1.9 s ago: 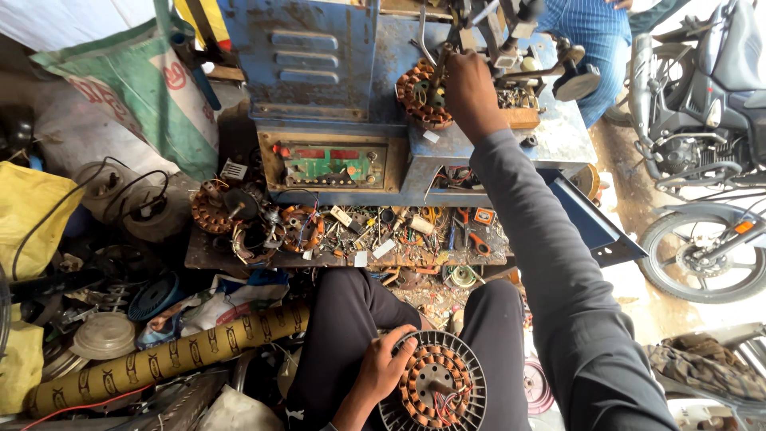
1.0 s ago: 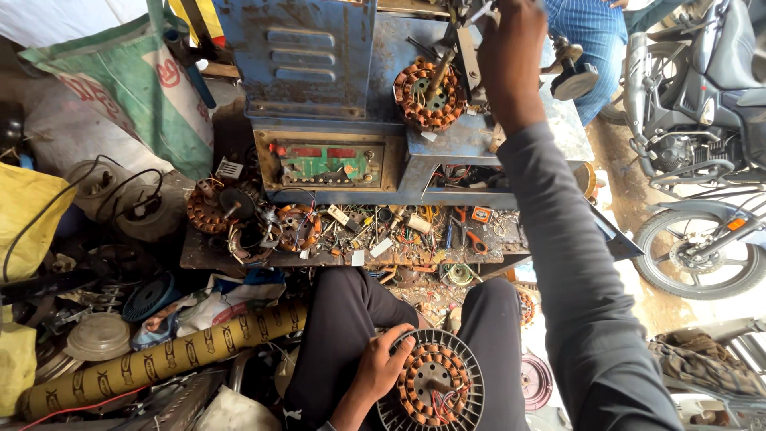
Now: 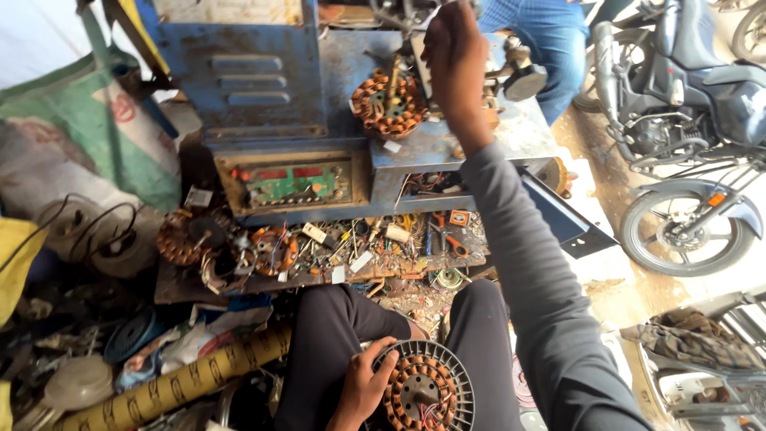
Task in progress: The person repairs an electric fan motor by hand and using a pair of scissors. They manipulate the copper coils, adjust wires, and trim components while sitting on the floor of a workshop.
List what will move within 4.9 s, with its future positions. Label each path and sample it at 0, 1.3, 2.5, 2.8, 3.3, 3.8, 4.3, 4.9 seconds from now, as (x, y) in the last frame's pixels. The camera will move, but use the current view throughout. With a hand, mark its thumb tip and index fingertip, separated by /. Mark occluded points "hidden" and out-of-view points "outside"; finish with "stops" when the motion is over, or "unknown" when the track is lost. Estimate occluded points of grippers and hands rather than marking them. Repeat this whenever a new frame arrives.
orange-handled scissors: (451, 239) (451, 239) (451, 239) (479, 284) (494, 314) (527, 343) (435, 356) (382, 351)
fan motor with copper coils in black housing: (420, 391) (416, 386) outside stops
thin copper wire: hidden hidden (395, 224) (390, 276) (367, 307) (341, 340) (348, 346) (349, 354)
left hand: (394, 350)/(396, 343) (391, 346)/(390, 341) (385, 271)/(393, 278) (383, 293)/(391, 301) (337, 331)/(347, 338) (335, 346)/(344, 354) (345, 352)/(354, 360) (344, 363)/(353, 372)
right hand: (440, 21)/(439, 19) (456, 64)/(460, 71) (487, 310)/(489, 313) (479, 290)/(477, 281) (494, 323)/(495, 306) (531, 352)/(528, 337) (442, 365)/(433, 312) (399, 366)/(378, 340)

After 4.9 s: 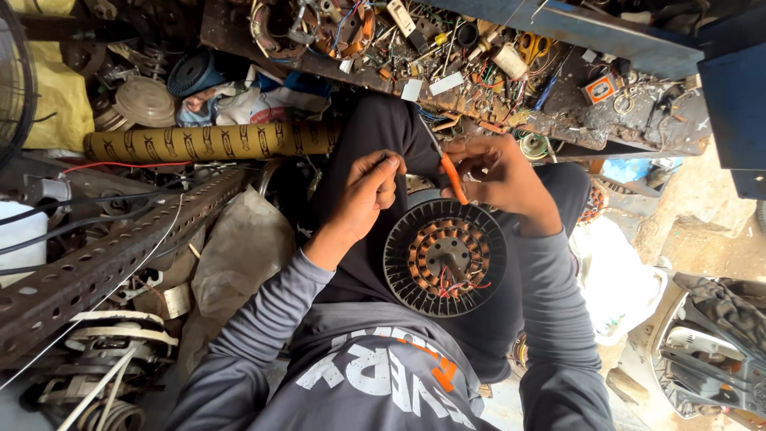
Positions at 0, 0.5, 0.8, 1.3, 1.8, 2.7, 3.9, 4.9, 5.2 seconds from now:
orange-handled scissors: (446, 164) (452, 164) (517, 178) (536, 176) (524, 177) (507, 56) (561, 88) stops
thin copper wire: (401, 156) hidden hidden hidden (420, 80) (389, 135) (425, 165) (477, 161) (484, 159)
left hand: (392, 162)/(397, 176) (371, 146)/(361, 117) (385, 76)/(362, 40) outside (406, 83)/(414, 95) (377, 142)/(383, 156) (410, 164)/(415, 173) (439, 165)/(449, 172) (446, 167)/(452, 180)
right hand: (451, 192)/(440, 155) (454, 191)/(444, 154) (505, 192)/(520, 151) (519, 179)/(543, 169) (510, 187)/(525, 169) (501, 87)/(517, 54) (435, 170)/(437, 157) (508, 143)/(503, 156) (514, 138)/(511, 151)

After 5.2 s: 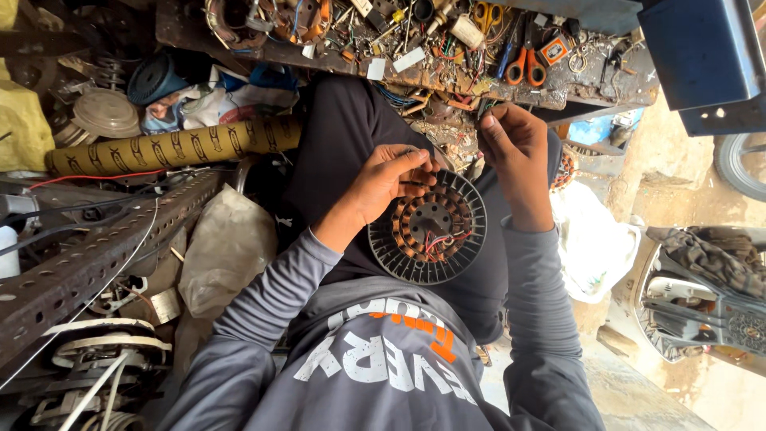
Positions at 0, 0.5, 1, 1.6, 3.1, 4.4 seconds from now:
thin copper wire: (457, 141) (456, 142) (458, 140) (470, 140) (455, 134) (490, 122)
left hand: (420, 153)/(428, 166) (425, 154)/(433, 167) (426, 153)/(433, 165) (426, 157)/(433, 169) (417, 166)/(421, 142) (493, 122)/(461, 123)
right hand: (485, 117)/(483, 130) (483, 117)/(480, 132) (487, 115)/(484, 128) (510, 112)/(505, 128) (499, 113)/(494, 124) (483, 140)/(475, 136)

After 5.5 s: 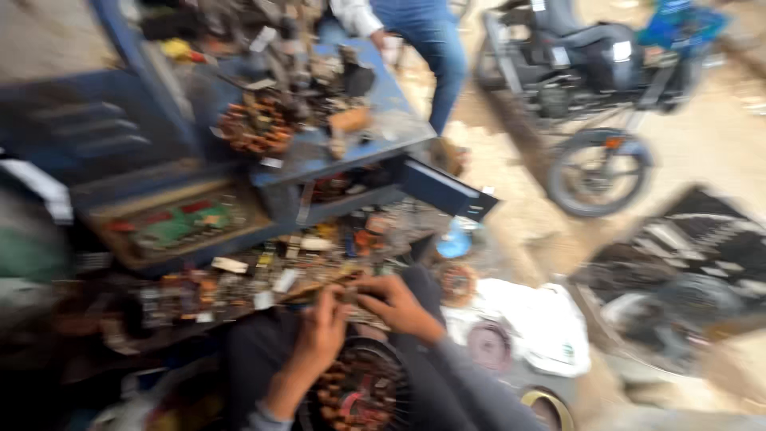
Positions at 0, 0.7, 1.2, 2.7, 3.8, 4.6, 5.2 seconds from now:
orange-handled scissors: (363, 241) (363, 241) (363, 241) (363, 241) (378, 234) (403, 286) (378, 220)
thin copper wire: hidden (354, 326) (390, 324) (364, 323) (318, 305) (315, 297) (310, 297)
left hand: (351, 303)/(344, 288) (319, 336)/(316, 339) (390, 328)/(383, 315) (357, 328)/(359, 333) (328, 309)/(333, 309) (320, 300)/(331, 297) (316, 305)/(319, 305)
right hand: (356, 298)/(348, 296) (391, 314)/(402, 323) (399, 328)/(407, 330) (372, 316)/(370, 312) (386, 235)/(394, 232) (418, 288)/(405, 279) (387, 230)/(387, 220)

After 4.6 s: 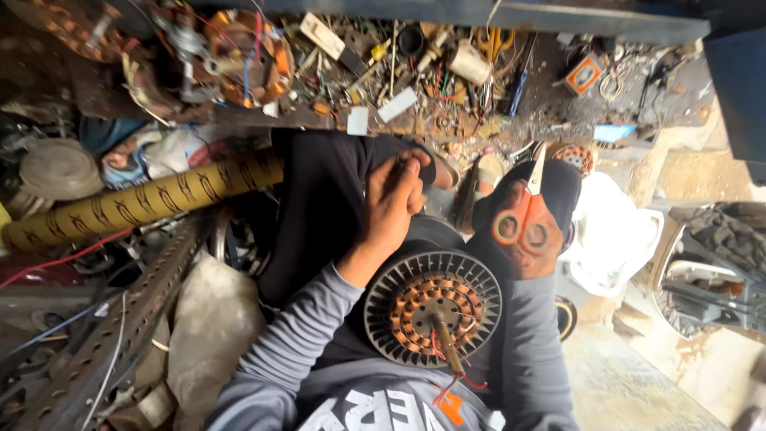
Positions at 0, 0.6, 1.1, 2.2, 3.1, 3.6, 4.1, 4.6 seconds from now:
orange-handled scissors: (528, 210) (553, 94) (522, 123) (523, 202) (567, 182) (544, 186) (461, 218) (461, 214)
thin copper wire: (407, 157) (401, 154) (400, 152) hidden (423, 162) (417, 163) stops
left hand: (412, 166)/(425, 168) (405, 170)/(407, 170) (408, 173)/(405, 169) (408, 162)/(414, 159) (424, 179)/(425, 178) (415, 181)/(416, 178) (419, 182)/(421, 177) (421, 181)/(425, 175)
right hand: (532, 211)/(518, 187) (546, 113)/(555, 98) (544, 113)/(550, 104) (533, 172)/(523, 152) (564, 193)/(591, 182) (535, 206)/(549, 184) (492, 233)/(451, 232) (489, 231)/(450, 228)

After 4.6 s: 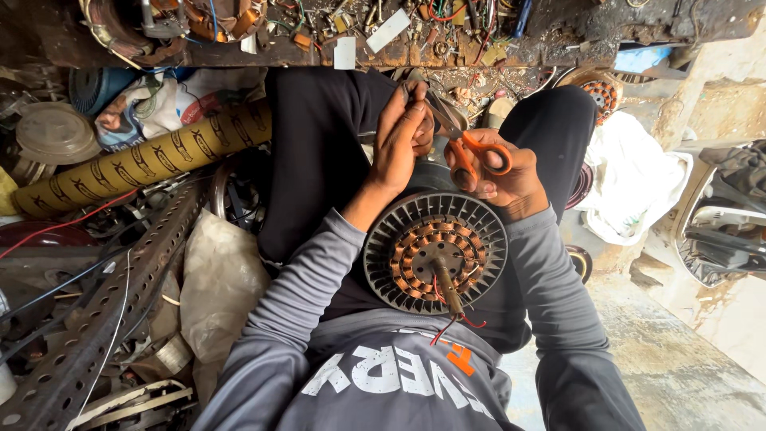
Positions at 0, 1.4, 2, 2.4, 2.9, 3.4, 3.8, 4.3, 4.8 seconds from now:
orange-handled scissors: (467, 142) (467, 147) (471, 145) (473, 141) (472, 134) (510, 116) (582, 30) (568, 3) (532, 12)
white cylindrical capacitor: outside outside outside outside outside outside outside outside (548, 23)
left hand: (423, 106)/(427, 99) (423, 111)/(423, 107) (423, 109)/(425, 106) (427, 109)/(430, 106) (428, 112)/(430, 109) (420, 108)/(421, 106) (419, 106)/(420, 100) (416, 101)/(421, 97) (409, 92)/(406, 105)
right hand: (498, 159)/(455, 159) (503, 158)/(457, 162) (505, 158)/(460, 162) (507, 154)/(463, 151) (503, 153)/(464, 142) (523, 132)/(505, 110) (575, 33)/(596, 43) (571, 2)/outside (534, 44)/outside

